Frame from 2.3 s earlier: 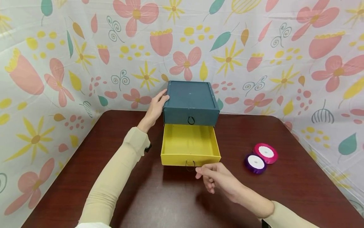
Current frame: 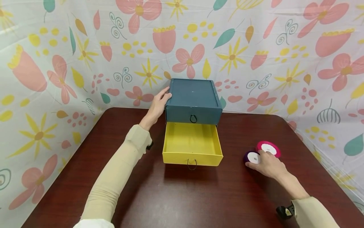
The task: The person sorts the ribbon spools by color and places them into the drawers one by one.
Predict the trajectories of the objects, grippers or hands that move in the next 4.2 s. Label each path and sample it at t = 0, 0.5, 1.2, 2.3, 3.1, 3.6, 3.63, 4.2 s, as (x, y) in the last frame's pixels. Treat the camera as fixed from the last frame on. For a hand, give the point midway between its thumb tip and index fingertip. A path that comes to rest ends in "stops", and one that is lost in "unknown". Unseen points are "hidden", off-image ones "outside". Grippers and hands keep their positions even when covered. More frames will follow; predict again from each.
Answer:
purple ribbon spool: (253, 158) (248, 152) (240, 139) (216, 133) (200, 135) (194, 136) stops
right hand: (258, 159) (253, 152) (243, 140) (220, 133) (204, 136) (198, 138) stops

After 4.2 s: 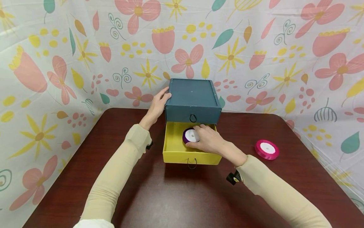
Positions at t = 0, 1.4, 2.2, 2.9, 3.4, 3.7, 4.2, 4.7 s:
right hand: (196, 138) (201, 135) (201, 177) (196, 170) (196, 167) (196, 166) (196, 163) (196, 158)

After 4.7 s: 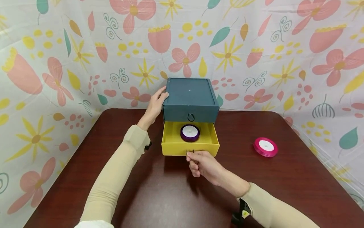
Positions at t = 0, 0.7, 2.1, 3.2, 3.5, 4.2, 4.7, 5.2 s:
yellow drawer with loop handle: (191, 143) (189, 139) (189, 133) (189, 131) stops
right hand: (194, 158) (193, 152) (192, 142) (192, 137) (192, 136) (191, 134) (194, 145) (191, 147)

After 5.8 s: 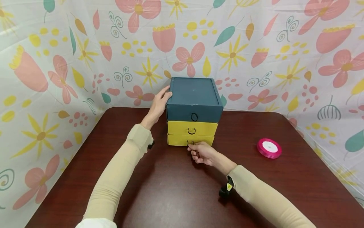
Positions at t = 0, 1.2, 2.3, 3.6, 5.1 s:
yellow drawer with loop handle: (191, 141) (191, 142) (192, 144) (191, 147) (192, 152)
right hand: (194, 148) (194, 151) (195, 155) (195, 163) (195, 173)

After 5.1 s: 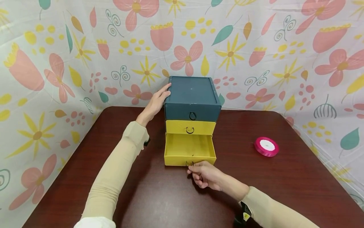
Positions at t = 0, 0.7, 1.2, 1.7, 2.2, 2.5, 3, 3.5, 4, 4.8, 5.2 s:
pink ribbon spool: (267, 146) (267, 146) (267, 146) (267, 146) (267, 146) (267, 146) (267, 146) (264, 146) (262, 145) (252, 143) (244, 141)
right hand: (194, 172) (195, 177) (197, 182) (218, 158) (239, 136) (248, 131) (261, 132) (268, 143) (268, 144) (256, 142) (249, 141)

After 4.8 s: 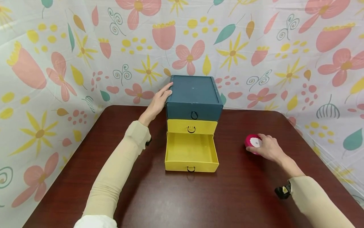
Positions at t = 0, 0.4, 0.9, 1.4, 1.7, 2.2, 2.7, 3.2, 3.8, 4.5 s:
pink ribbon spool: (254, 143) (247, 141) (237, 138) (230, 140) (225, 141) (212, 142) (203, 145) (196, 147) (192, 148) (189, 147)
right hand: (258, 142) (250, 140) (242, 138) (234, 139) (229, 140) (216, 142) (206, 145) (201, 147) (196, 148) (193, 148)

